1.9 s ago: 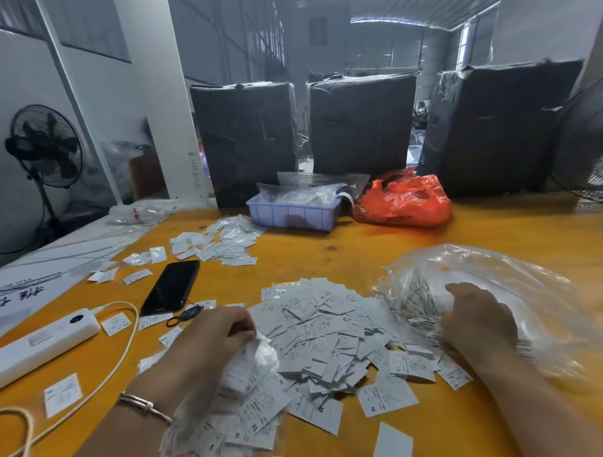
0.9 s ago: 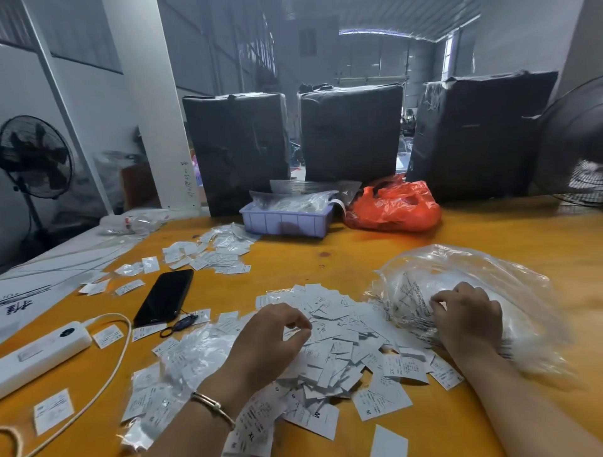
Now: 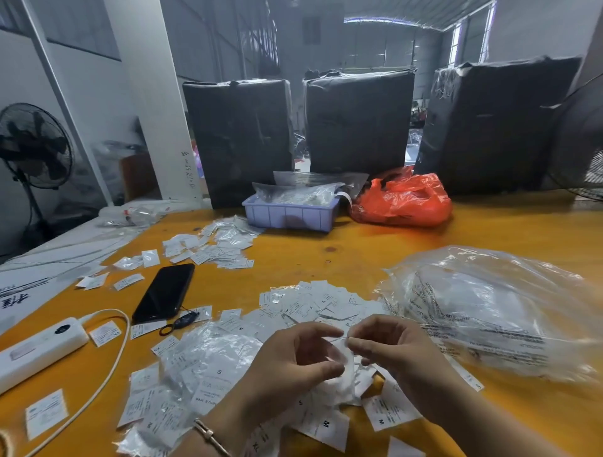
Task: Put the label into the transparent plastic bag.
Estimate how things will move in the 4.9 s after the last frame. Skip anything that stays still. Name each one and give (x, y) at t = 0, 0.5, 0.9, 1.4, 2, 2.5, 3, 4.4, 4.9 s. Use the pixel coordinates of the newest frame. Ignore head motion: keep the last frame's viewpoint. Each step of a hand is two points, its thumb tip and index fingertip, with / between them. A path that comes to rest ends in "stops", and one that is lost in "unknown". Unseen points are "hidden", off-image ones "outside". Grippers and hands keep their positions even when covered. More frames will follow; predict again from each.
white printed label: hidden hidden hidden (361, 374) (371, 334) (350, 336) (353, 354) (355, 335) (378, 304)
small transparent plastic bag: (341, 358) (281, 328) (297, 333) (303, 341) (308, 324) (307, 322) (333, 344) (338, 345) (347, 363)
left hand: (340, 364)/(342, 335) (289, 306)/(280, 318) (300, 325)/(289, 309) (312, 331)/(297, 337) (307, 341)/(309, 314) (314, 326)/(311, 333) (336, 362)/(336, 374) (337, 353)/(336, 348) (342, 361)/(342, 355)
right hand: (348, 347)/(351, 345) (310, 399)/(300, 334) (327, 389)/(325, 388) (333, 383)/(338, 383) (361, 345)/(356, 322) (358, 339)/(349, 338) (341, 345)/(344, 357) (342, 347)/(344, 349) (383, 306)/(378, 280)

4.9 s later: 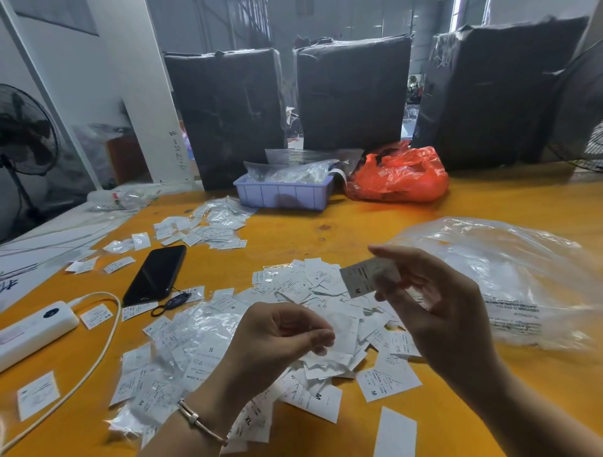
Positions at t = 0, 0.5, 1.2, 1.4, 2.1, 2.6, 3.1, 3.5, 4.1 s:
white printed label: (368, 276) (351, 306) (339, 320) (333, 317) (269, 316) hidden hidden hidden hidden
small transparent plastic bag: (337, 336) (334, 342) (328, 336) (329, 329) (269, 316) (239, 342) hidden hidden hidden
white size S label: hidden hidden hidden hidden hidden (351, 338) (340, 339) (338, 320) (324, 318)
left hand: (332, 335)/(333, 329) (332, 336)/(332, 328) (333, 327)/(334, 329) (330, 324)/(333, 323) (283, 298)/(286, 294) (241, 318)/(241, 326) (346, 351)/(339, 325) (332, 324)/(329, 298) (315, 327)/(314, 299)
right hand: (375, 279)/(368, 251) (361, 308)/(344, 274) (347, 306)/(346, 291) (354, 307)/(345, 296) (343, 332)/(341, 304) (331, 344)/(332, 315) (334, 338)/(332, 317) (331, 343)/(330, 317) (439, 277)/(437, 274)

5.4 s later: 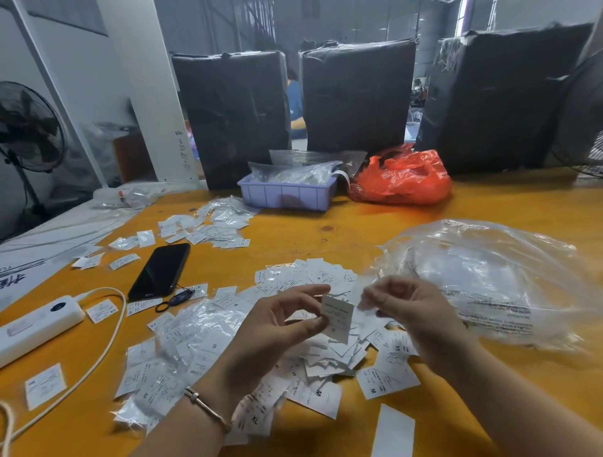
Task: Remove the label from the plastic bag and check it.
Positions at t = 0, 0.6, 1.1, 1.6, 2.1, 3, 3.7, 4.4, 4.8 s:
white size S label: (336, 318) (347, 336) (361, 296) (335, 326) (374, 279) (366, 290) (357, 300) (324, 316) (323, 337)
small transparent plastic bag: (363, 300) (344, 316) (326, 324) (327, 307) (326, 319) (324, 322) (325, 325) (321, 324) (323, 335)
left hand: (333, 319)/(329, 321) (337, 328)/(342, 329) (324, 314)/(329, 313) (326, 314)/(328, 299) (335, 325)/(333, 326) (333, 317)/(334, 315) (332, 316)/(330, 321) (336, 325)/(333, 322) (338, 332)/(335, 322)
right hand: (367, 293)/(365, 303) (347, 320)/(356, 304) (356, 294)/(355, 292) (328, 318)/(328, 326) (372, 289)/(363, 265) (360, 299)/(365, 250) (351, 309)/(351, 265) (346, 311)/(343, 307) (347, 321)/(341, 318)

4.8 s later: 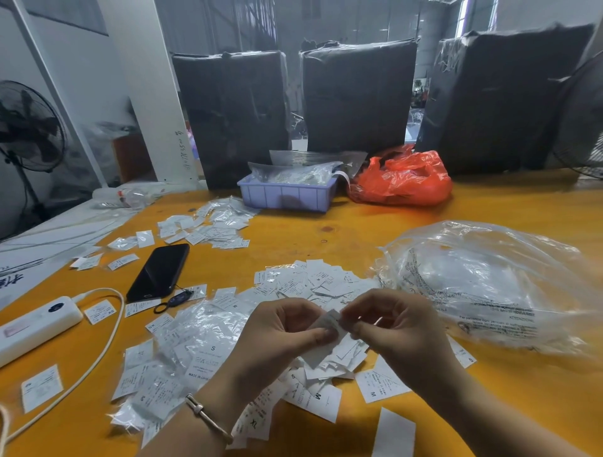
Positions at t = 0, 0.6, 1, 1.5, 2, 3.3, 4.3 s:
white size S label: (322, 339) (324, 343) (333, 350) hidden hidden (195, 355) (195, 355)
small transparent plastic bag: (322, 337) (325, 337) (334, 343) (230, 337) hidden (195, 353) (195, 353)
small transparent plastic bag: hidden hidden hidden hidden hidden (458, 276) (313, 324)
left hand: (338, 334)/(335, 324) (335, 326)/(332, 303) (329, 327)/(334, 316) (220, 304)/(241, 315) (233, 294)/(256, 301) (295, 325)/(313, 331) (310, 316)/(306, 320)
right hand: (346, 324)/(341, 320) (345, 319)/(342, 302) (348, 314)/(344, 299) (448, 290)/(446, 266) (451, 282)/(445, 281) (452, 264)/(449, 265) (382, 394)/(367, 360)

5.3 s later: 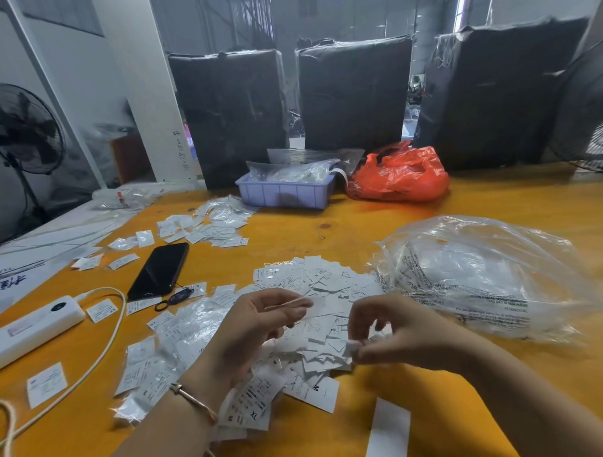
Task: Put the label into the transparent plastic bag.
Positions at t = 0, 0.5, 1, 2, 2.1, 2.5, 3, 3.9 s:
white size M label: (363, 351) (350, 404) (354, 402) (369, 290) (370, 291) (370, 294) (369, 290) (347, 318)
small transparent plastic bag: (309, 309) (305, 306) (313, 315) (315, 320) (314, 320) (319, 320) (319, 321) (319, 334)
blank white label: (389, 429) (389, 429) (389, 432) (374, 410) stops
left hand: (308, 314)/(311, 305) (314, 317)/(305, 317) (312, 315)/(309, 317) (323, 323)/(313, 325) (324, 325)/(315, 324) (325, 328)/(316, 324) (325, 329)/(317, 325) (333, 335)/(323, 334)
right hand: (349, 355)/(351, 343) (344, 411)/(361, 371) (338, 424)/(346, 372) (355, 302)/(349, 278) (360, 290)/(349, 270) (352, 296)/(355, 293) (355, 296)/(363, 290) (339, 322)/(334, 320)

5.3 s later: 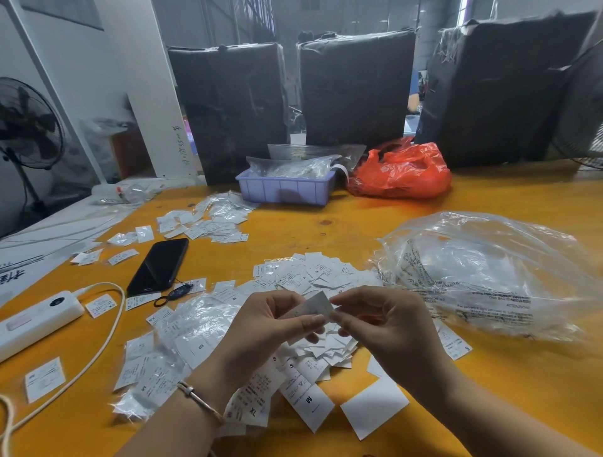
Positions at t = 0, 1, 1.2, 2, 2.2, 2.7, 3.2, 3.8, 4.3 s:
white size M label: (309, 312) (247, 350) (247, 346) (247, 346) hidden hidden hidden hidden hidden
small transparent plastic bag: (309, 321) (247, 340) (247, 340) (247, 340) hidden hidden hidden hidden hidden
small transparent plastic bag: hidden hidden hidden hidden (447, 262) (328, 314) (315, 320) (319, 316) (319, 309)
white printed label: hidden (408, 335) (408, 335) (408, 335) (408, 335) (407, 334) (405, 333) (401, 322) (354, 286)
left hand: (325, 319)/(321, 318) (238, 301)/(238, 307) (275, 312)/(261, 289) (261, 294)/(259, 284) (277, 295)/(276, 288) (323, 324)/(327, 319) (314, 315)/(298, 317) (316, 313)/(306, 309) (308, 302)/(304, 300)
right hand: (333, 315)/(330, 298) (442, 282)/(449, 269) (453, 274)/(445, 274) (445, 267)/(442, 269) (437, 254)/(434, 255) (340, 313)/(336, 313) (385, 330)/(370, 299) (392, 333)/(401, 325) (361, 300)/(340, 293)

